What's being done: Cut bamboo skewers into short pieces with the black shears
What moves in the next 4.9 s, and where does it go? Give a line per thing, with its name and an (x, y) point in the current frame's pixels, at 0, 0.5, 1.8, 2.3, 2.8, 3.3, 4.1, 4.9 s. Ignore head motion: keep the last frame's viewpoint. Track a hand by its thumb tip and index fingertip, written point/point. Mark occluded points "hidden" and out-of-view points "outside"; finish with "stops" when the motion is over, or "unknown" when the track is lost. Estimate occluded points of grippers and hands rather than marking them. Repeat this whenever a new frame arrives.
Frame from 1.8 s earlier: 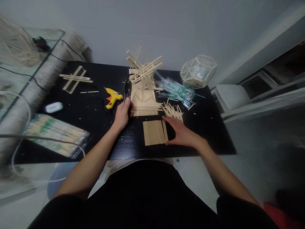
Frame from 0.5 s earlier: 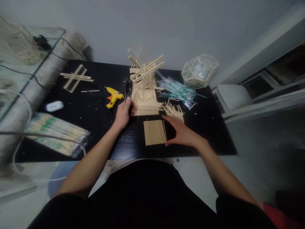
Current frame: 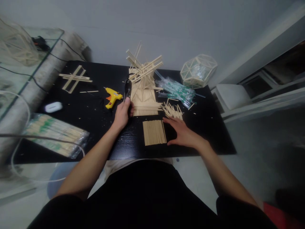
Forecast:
black shears: (127, 90) (127, 90) (145, 107) (134, 100) (133, 99) (133, 99) stops
left hand: (129, 96)/(133, 108) (129, 96)/(133, 108) (146, 113)/(142, 114) (140, 108)/(137, 111) (138, 108)/(134, 112) stops
right hand: (167, 143)/(161, 118) (167, 143)/(161, 118) (125, 185)/(124, 185) (126, 185)/(126, 182) (124, 184)/(125, 183) (121, 185)/(116, 181) (150, 104)/(151, 105) (164, 103)/(161, 104)

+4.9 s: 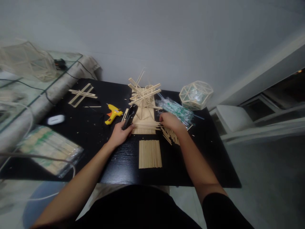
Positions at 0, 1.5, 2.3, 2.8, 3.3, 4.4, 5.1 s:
black shears: (130, 116) (131, 117) (134, 119) (134, 121) stops
long bamboo skewer: hidden (173, 108) (145, 110) (142, 115) (142, 116) hidden hidden
right hand: (163, 123)/(160, 123) (186, 93)/(189, 87) (150, 113)/(148, 108) (143, 118)/(145, 116) (140, 117)/(144, 116) (138, 118)/(141, 118) (137, 118)/(141, 119)

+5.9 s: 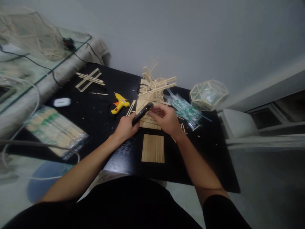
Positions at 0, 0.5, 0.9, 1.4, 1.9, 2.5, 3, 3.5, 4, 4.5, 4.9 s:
right hand: (147, 113)/(150, 112) (148, 113)/(149, 114) (149, 112)/(149, 115) (149, 112)/(150, 119) (149, 111)/(151, 121) (150, 111)/(152, 119) (149, 111)/(150, 117) (148, 112)/(150, 113) (154, 108)/(154, 111) (149, 116)/(148, 115) (149, 116)/(151, 118)

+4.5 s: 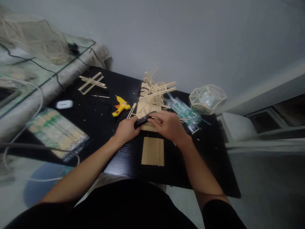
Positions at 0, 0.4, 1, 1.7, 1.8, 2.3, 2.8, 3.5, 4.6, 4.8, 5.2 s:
long bamboo skewer: hidden hidden hidden hidden hidden hidden hidden (163, 111) (208, 111) (202, 115) (155, 121)
right hand: (149, 119)/(149, 118) (150, 119)/(151, 120) (151, 120)/(153, 122) (154, 120)/(154, 122) (155, 120)/(154, 122) (155, 121)/(156, 122) (155, 121)/(155, 122) (166, 114)/(167, 116) (233, 87)/(209, 91) (221, 89)/(201, 96) (182, 107)/(177, 107)

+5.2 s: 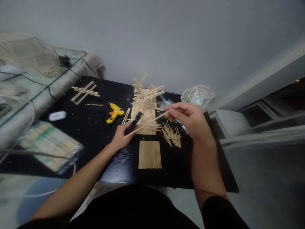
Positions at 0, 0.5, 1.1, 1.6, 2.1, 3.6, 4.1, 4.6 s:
black shears: (134, 123) (124, 113) (116, 110) (126, 114) (124, 113) (134, 119) (131, 127) (128, 130)
short bamboo stick: hidden hidden hidden hidden (161, 151) (161, 163) stops
left hand: (137, 129)/(136, 131) (134, 123)/(133, 125) (130, 120)/(131, 120) (135, 122)/(132, 127) (134, 121)/(131, 126) (136, 127)/(134, 130) (127, 134)/(129, 131) (128, 136)/(130, 131)
right hand: (169, 109)/(165, 110) (165, 119)/(166, 119) (159, 137)/(156, 139) (145, 142)/(146, 142) (161, 150)/(162, 148) (145, 133)/(144, 131) (130, 134)/(126, 133) (131, 135)/(126, 136)

